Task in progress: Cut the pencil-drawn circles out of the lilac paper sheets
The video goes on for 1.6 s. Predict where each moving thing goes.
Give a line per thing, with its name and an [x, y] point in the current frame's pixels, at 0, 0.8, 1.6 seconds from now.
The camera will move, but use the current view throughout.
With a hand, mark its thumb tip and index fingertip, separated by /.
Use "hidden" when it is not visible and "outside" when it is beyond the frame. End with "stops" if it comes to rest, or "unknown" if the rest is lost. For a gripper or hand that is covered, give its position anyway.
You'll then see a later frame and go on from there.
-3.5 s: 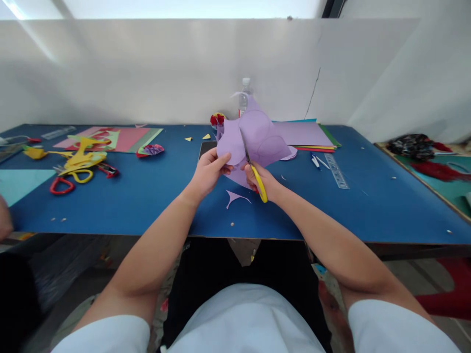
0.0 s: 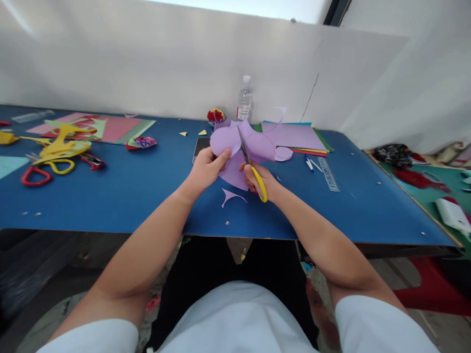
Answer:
lilac paper sheet with drawn circles: [243, 147] [237, 148] [232, 151]
left hand: [235, 151]/[223, 166] [231, 148]/[220, 164] [228, 139]/[220, 158]

